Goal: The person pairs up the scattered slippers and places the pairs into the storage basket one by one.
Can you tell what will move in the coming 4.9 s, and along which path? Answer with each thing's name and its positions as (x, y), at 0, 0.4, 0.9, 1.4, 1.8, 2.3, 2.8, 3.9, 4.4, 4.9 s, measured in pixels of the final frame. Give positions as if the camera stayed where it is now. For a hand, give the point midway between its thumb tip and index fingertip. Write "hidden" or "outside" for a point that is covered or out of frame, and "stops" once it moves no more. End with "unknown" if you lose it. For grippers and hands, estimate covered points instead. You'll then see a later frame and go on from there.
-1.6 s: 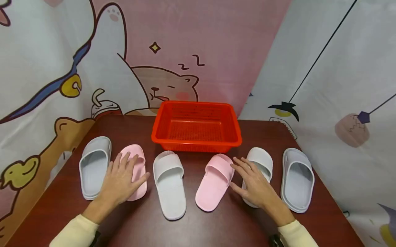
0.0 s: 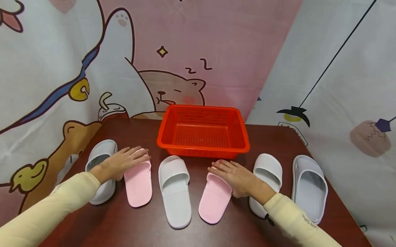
pink slipper: (138, 180) (138, 179) (140, 178) (146, 181) (159, 180) (172, 181) (177, 181) (183, 183) (186, 185) (187, 186)
pink slipper: (217, 194) (217, 193) (218, 191) (219, 190) (217, 187) (213, 184) (207, 181) (205, 183) stops
left hand: (139, 166) (139, 164) (138, 165) (146, 170) (153, 174) (162, 177) (172, 179) (181, 183) (185, 185) (187, 186)
right hand: (225, 181) (226, 184) (230, 185) (231, 185) (230, 185) (229, 181) (225, 177) (218, 182) (216, 183) (215, 185)

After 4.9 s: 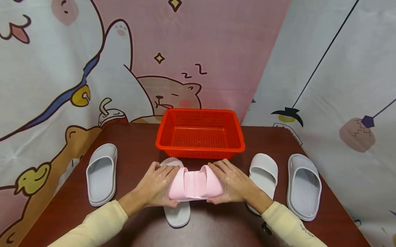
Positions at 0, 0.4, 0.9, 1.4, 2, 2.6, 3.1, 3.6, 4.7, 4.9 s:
pink slipper: (184, 185) (188, 189) (189, 189) (191, 190) (191, 189) (190, 189) (189, 189) (188, 190) (185, 176) (185, 170)
pink slipper: (202, 184) (202, 186) (202, 186) (203, 186) (202, 185) (203, 185) (205, 185) (205, 184) (202, 170) (202, 165)
left hand: (184, 185) (189, 189) (191, 189) (193, 189) (194, 188) (192, 189) (190, 190) (190, 190) (186, 176) (187, 170)
right hand: (211, 183) (208, 185) (208, 185) (207, 185) (205, 184) (208, 178) (228, 151) (237, 142) (241, 142) (241, 142)

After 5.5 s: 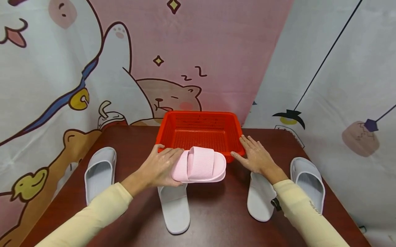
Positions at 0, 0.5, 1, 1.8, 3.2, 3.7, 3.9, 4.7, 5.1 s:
pink slipper: (186, 167) (186, 164) (187, 160) (187, 154) (191, 140) (190, 137) stops
pink slipper: (202, 164) (203, 160) (203, 156) (202, 149) (205, 135) (204, 131) (204, 130) (203, 128) (204, 133)
left hand: (187, 167) (188, 164) (189, 160) (189, 154) (193, 141) (193, 137) stops

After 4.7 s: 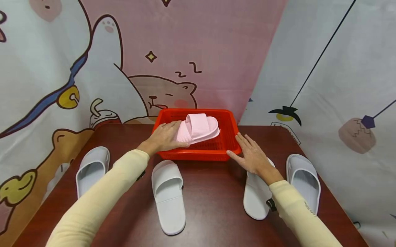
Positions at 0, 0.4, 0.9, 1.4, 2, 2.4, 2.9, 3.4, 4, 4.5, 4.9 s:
pink slipper: (186, 132) (186, 135) (187, 138) (188, 139) (191, 142) stops
pink slipper: (199, 126) (199, 131) (200, 134) (201, 137) (203, 141) stops
left hand: (189, 133) (189, 134) (190, 136) (193, 138) (193, 140) (195, 143) (195, 144) (194, 137) (195, 137) (194, 144) (191, 150)

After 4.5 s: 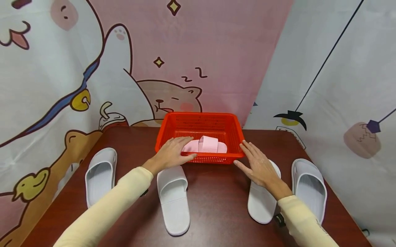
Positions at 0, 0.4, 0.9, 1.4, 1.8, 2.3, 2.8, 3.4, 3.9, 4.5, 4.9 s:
left hand: (199, 147) (196, 152) (192, 162) (190, 172) (186, 177) (183, 178) (183, 179) (183, 178) (181, 175) (171, 183) (174, 183)
right hand: (242, 154) (244, 155) (248, 158) (253, 162) (256, 168) (260, 168) (259, 169) (258, 168) (260, 167) (270, 178) (268, 178)

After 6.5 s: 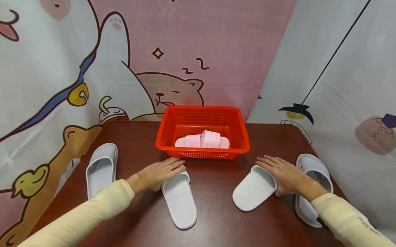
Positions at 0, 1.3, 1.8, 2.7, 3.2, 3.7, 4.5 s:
white slipper: (178, 192) (179, 191) (179, 191) (182, 189) (185, 189) (187, 187) (192, 185)
white slipper: (259, 185) (255, 183) (253, 181) (249, 179) (246, 178) (244, 177) (240, 177)
right hand: (269, 179) (270, 179) (267, 179) (264, 177) (262, 176) (260, 175) (257, 176)

